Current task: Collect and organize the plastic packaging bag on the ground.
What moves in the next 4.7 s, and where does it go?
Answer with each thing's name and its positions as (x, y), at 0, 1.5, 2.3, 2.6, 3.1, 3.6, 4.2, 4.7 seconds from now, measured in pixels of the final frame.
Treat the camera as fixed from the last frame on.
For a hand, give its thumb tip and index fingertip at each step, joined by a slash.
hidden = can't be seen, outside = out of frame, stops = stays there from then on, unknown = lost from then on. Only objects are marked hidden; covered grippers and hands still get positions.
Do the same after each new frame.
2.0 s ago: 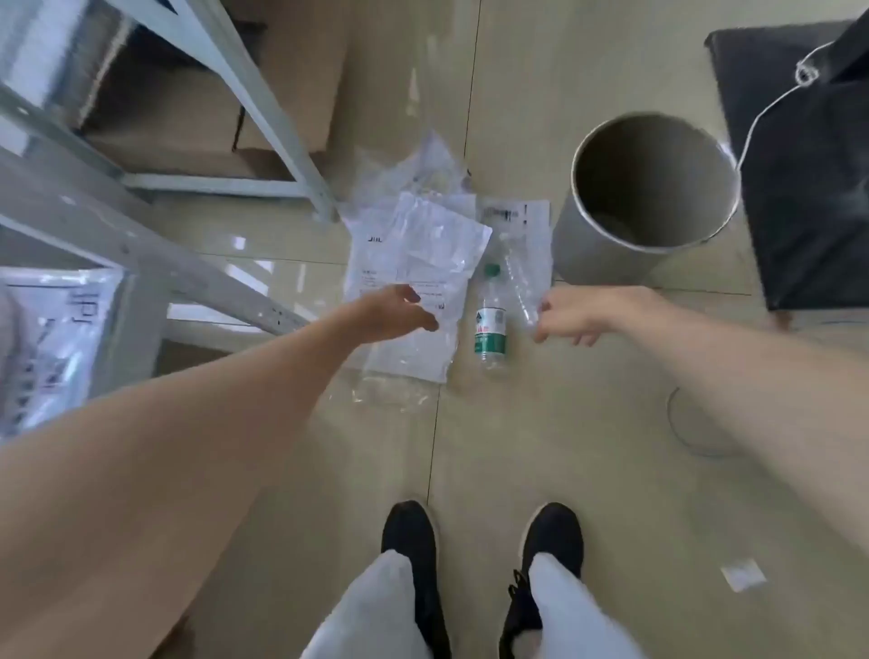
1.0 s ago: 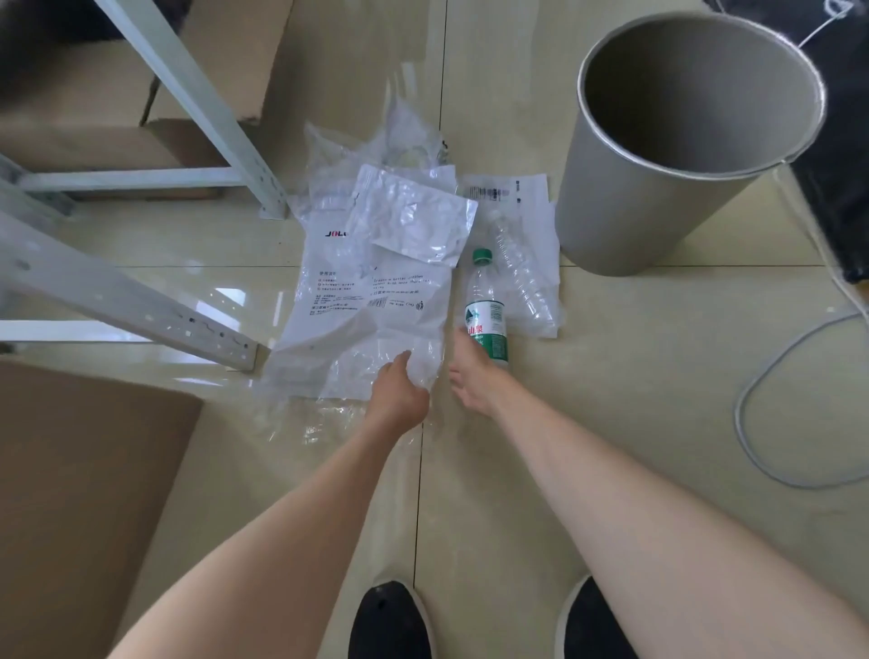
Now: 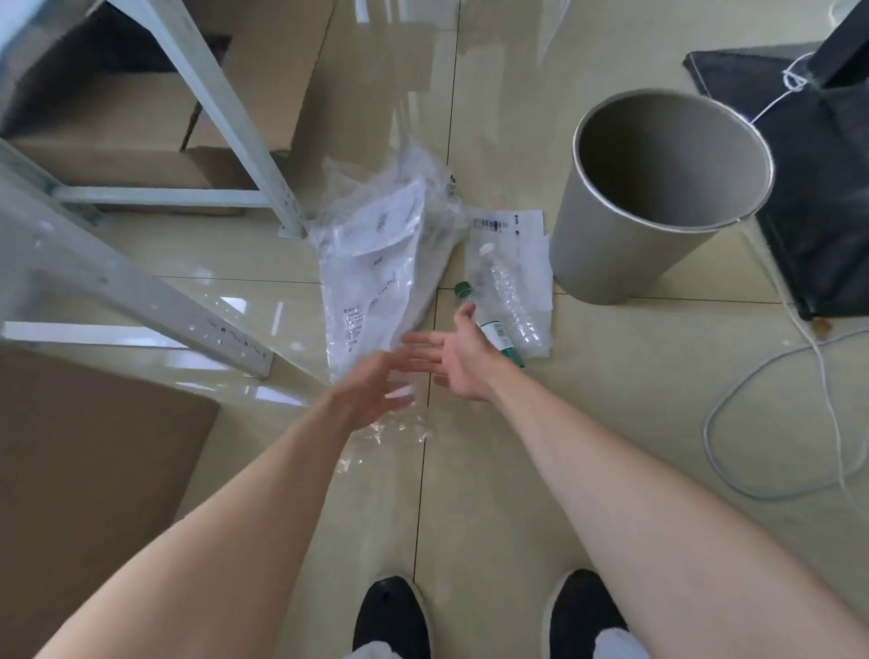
large printed plastic packaging bag: (373, 306) (321, 431) (370, 390) (368, 364) (361, 346) (352, 317) (386, 303) (351, 322)
small white plastic pouch: (380, 224) (297, 279) (327, 250) (297, 320) (266, 304) (273, 310) (279, 299) (278, 278)
small crumpled clear wrapper: (334, 437) (334, 437) (334, 437) (334, 437) (334, 437) (340, 473) (429, 338) (288, 293)
left hand: (414, 370)/(425, 361) (248, 435)/(263, 428) (299, 372)/(322, 384) (297, 305)/(336, 328) (263, 336)/(267, 343) (269, 340)/(278, 337) (277, 327)/(269, 320) (306, 323)/(326, 299)
right hand: (469, 304)/(402, 346) (362, 307)/(353, 290) (367, 275)/(377, 301) (340, 353)/(320, 358) (464, 342)/(453, 351) (372, 446)/(393, 445) (477, 319)/(489, 324) (350, 296)/(362, 280)

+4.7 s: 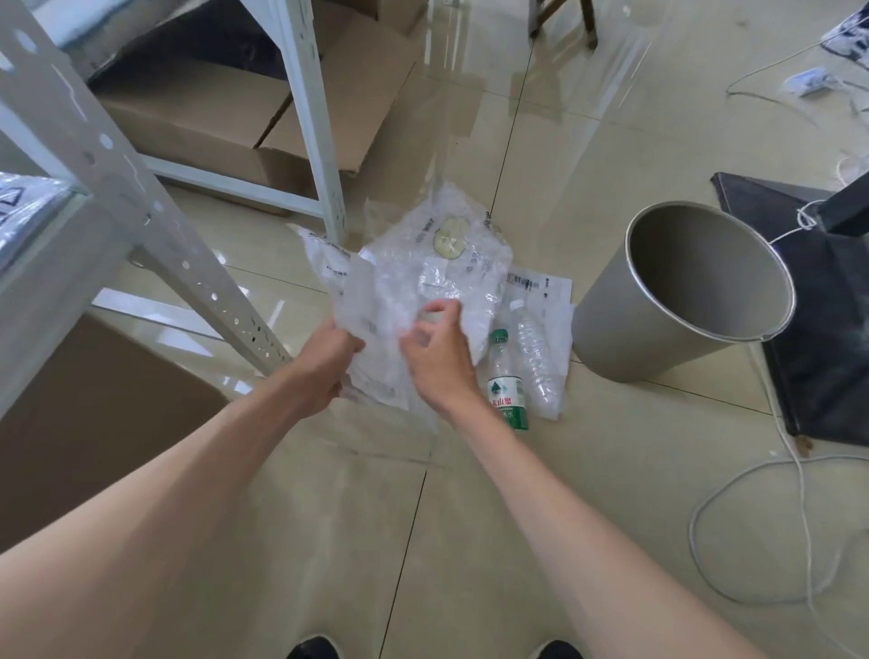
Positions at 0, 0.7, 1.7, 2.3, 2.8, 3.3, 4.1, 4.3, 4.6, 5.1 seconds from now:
large printed plastic packaging bag: (380, 347) (383, 368) (350, 424) (370, 429) (388, 433) (337, 396) (337, 329) (343, 367) (360, 403) (373, 406)
small white plastic pouch: (346, 299) (341, 346) hidden hidden hidden hidden hidden hidden hidden hidden
small crumpled clear wrapper: (401, 333) (353, 381) (253, 399) (286, 403) (314, 406) hidden hidden hidden hidden hidden
frosted white zip bag: (448, 265) (441, 273) (433, 293) (420, 295) (406, 297) (385, 345) (391, 348) (376, 352) (378, 379) (387, 378)
clear bag with white sticker: (432, 274) (432, 274) (432, 274) (432, 274) (432, 274) (432, 274) (432, 274) (432, 274) (432, 274) (439, 294)
left hand: (357, 345)/(377, 325) (315, 363)/(319, 364) (227, 366)/(227, 374) unknown
right hand: (407, 331)/(421, 317) (461, 364)/(443, 360) (495, 333)/(493, 316) unknown

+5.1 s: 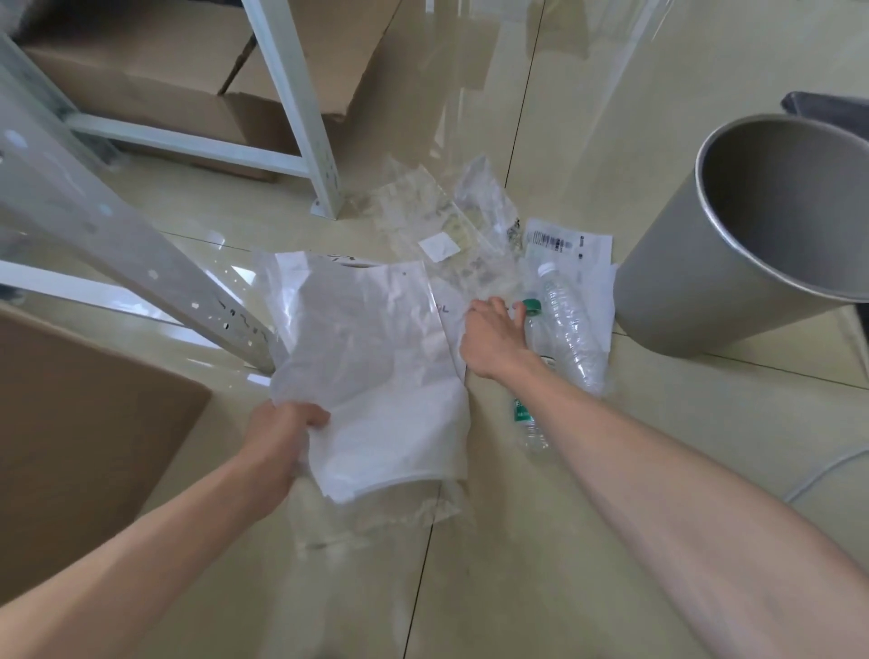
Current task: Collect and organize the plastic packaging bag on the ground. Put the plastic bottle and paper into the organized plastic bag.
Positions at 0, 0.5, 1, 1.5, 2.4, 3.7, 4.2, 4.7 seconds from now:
large printed plastic packaging bag: (373, 401) (377, 363) (390, 390) (385, 414) (384, 383) (397, 394) (394, 399) (394, 405)
frosted white zip bag: (377, 374) (377, 339) (390, 375) (382, 402) (393, 382) (397, 401) (394, 406) (394, 408)
clear bag with white sticker: (439, 247) (306, 417) (352, 360) (372, 378) hidden hidden hidden hidden
clear bag with yellow logo: (468, 224) (468, 224) (468, 224) (458, 222) (343, 350) (381, 372) stops
small frosted plastic bag: (568, 299) (568, 299) (568, 299) (568, 299) (568, 299) (568, 299) (568, 299) (539, 313)
left hand: (323, 420)/(320, 407) (333, 363)/(346, 365) (334, 350)/(353, 362) (329, 417)/(331, 403) (348, 389)/(354, 390) (338, 403)/(338, 387) (333, 402)/(334, 398) (333, 406)/(329, 404)
right hand: (478, 336)/(470, 323) (391, 412)/(353, 394) (422, 409)/(381, 428) (487, 296)/(485, 258) (342, 367)/(350, 393) (504, 365)/(503, 347) (505, 384)/(512, 375) (500, 379)/(498, 374)

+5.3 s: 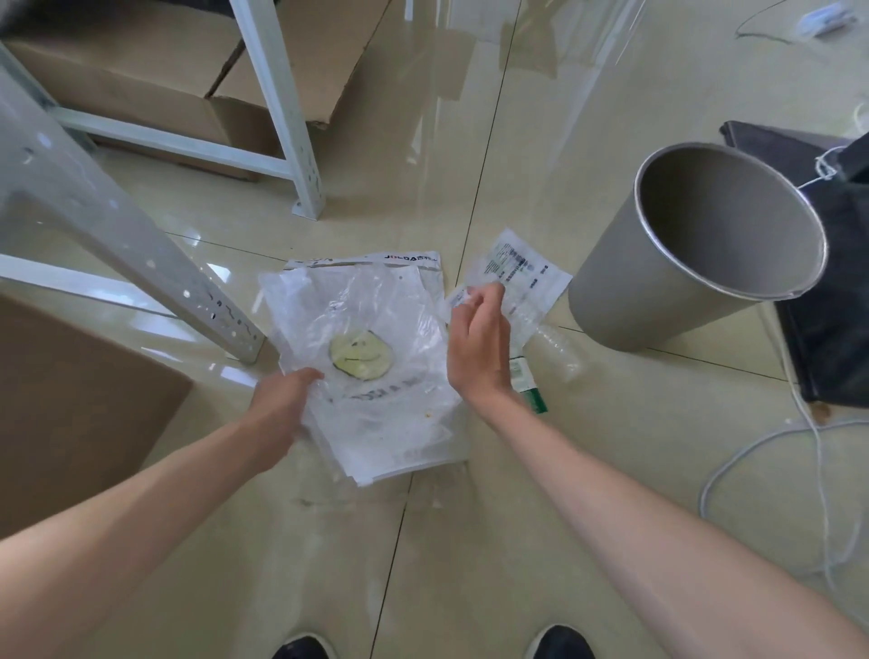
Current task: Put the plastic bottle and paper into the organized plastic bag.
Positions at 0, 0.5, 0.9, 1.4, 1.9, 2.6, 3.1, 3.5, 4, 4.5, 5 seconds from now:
large printed plastic packaging bag: (373, 374) (375, 375) (387, 383) (384, 383) (364, 384) (356, 390) (354, 371) (376, 368) (384, 372) stops
frosted white zip bag: (373, 380) (371, 382) (383, 390) (384, 392) (364, 390) (356, 398) (358, 378) (376, 376) (384, 385) stops
clear bag with yellow logo: (360, 355) (350, 348) (363, 349) (362, 351) (338, 353) (330, 365) hidden hidden hidden hidden hidden
small frosted plastic bag: (492, 299) (396, 333) (404, 355) (395, 365) (369, 363) (360, 372) hidden hidden hidden hidden hidden
white packet with green print: (519, 283) (519, 283) (519, 283) (519, 283) (492, 294) (478, 317) (385, 284) (375, 341) (382, 359) (388, 372) (364, 342)
green-label plastic bottle: (523, 378) (523, 378) (523, 378) (523, 378) (523, 378) (523, 378) (523, 378) (523, 378) (544, 363) (465, 313) (324, 386)
left hand: (320, 376)/(312, 380) (327, 360)/(336, 375) (362, 366)/(356, 372) (346, 386)/(349, 372) (292, 383)/(302, 378) (287, 397)/(295, 386) (312, 365)/(316, 363) (349, 340)/(344, 357) (333, 385)/(327, 381) (346, 396)/(344, 391) (365, 354)/(359, 374)
right hand: (468, 298)/(467, 306) (363, 385)/(353, 380) (374, 398)/(374, 373) (392, 407)/(351, 378) (462, 352)/(466, 330) (474, 374)/(469, 361) (399, 356)/(372, 326) (380, 412)/(346, 411) (554, 395)/(571, 364) (453, 325)/(480, 315) (377, 369)/(358, 389)

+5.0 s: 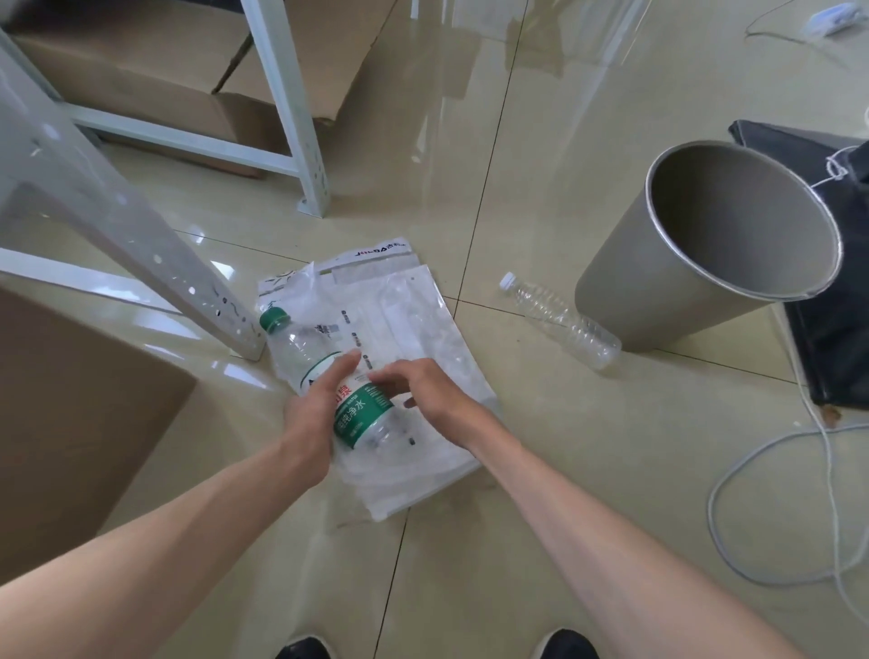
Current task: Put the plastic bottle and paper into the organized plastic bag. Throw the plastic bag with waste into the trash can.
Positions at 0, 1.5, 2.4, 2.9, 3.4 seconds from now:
large printed plastic packaging bag: (387, 374) (421, 393) (418, 402) (413, 409) (444, 372)
frosted white zip bag: (394, 387) (428, 414) (417, 423) (412, 427) (449, 387)
white packet with green print: (373, 340) (395, 375) (386, 411) (384, 414) (425, 388)
green-label plastic bottle: (333, 383) (343, 410) (330, 429) (321, 428) (359, 377)
clear white-capped plastic bottle: (562, 322) (370, 394) (363, 414) (363, 416) (406, 368)
left hand: (372, 352)/(365, 372) (385, 366)/(356, 387) (380, 399)/(332, 406) (368, 406)/(329, 408) (409, 351)/(363, 356)
right hand: (384, 367)/(365, 387) (404, 405)/(393, 416) (458, 386)/(511, 397) (448, 401)/(483, 403) (492, 360)/(524, 349)

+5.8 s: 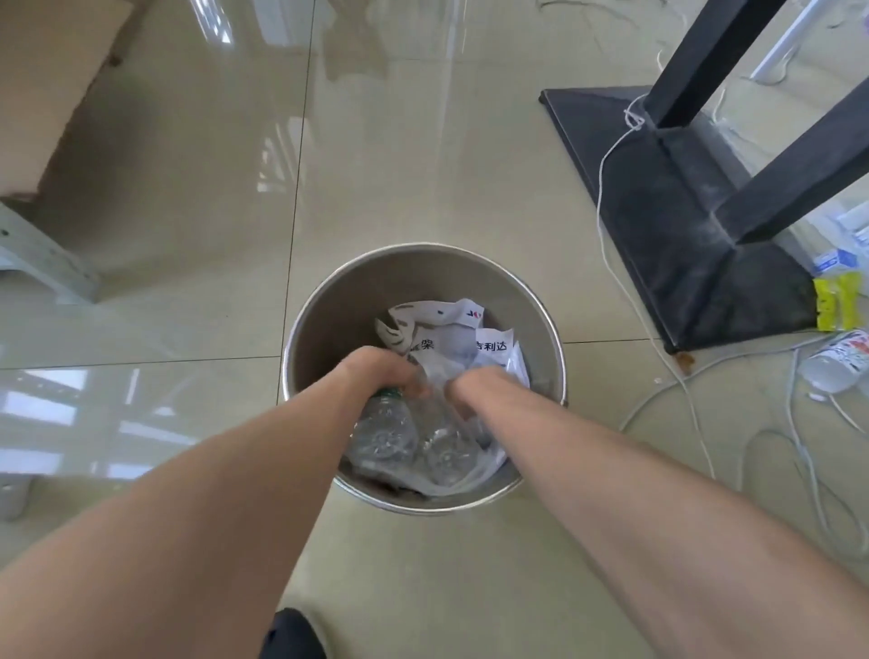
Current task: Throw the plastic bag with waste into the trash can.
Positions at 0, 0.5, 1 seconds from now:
large printed plastic packaging bag: (441, 380) (429, 409) (416, 349)
green-label plastic bottle: hidden (372, 437) (349, 394)
clear white-capped plastic bottle: (445, 442) (433, 470) (415, 410)
right hand: (465, 414)/(469, 397) (448, 404)/(442, 395) (450, 377)/(436, 365)

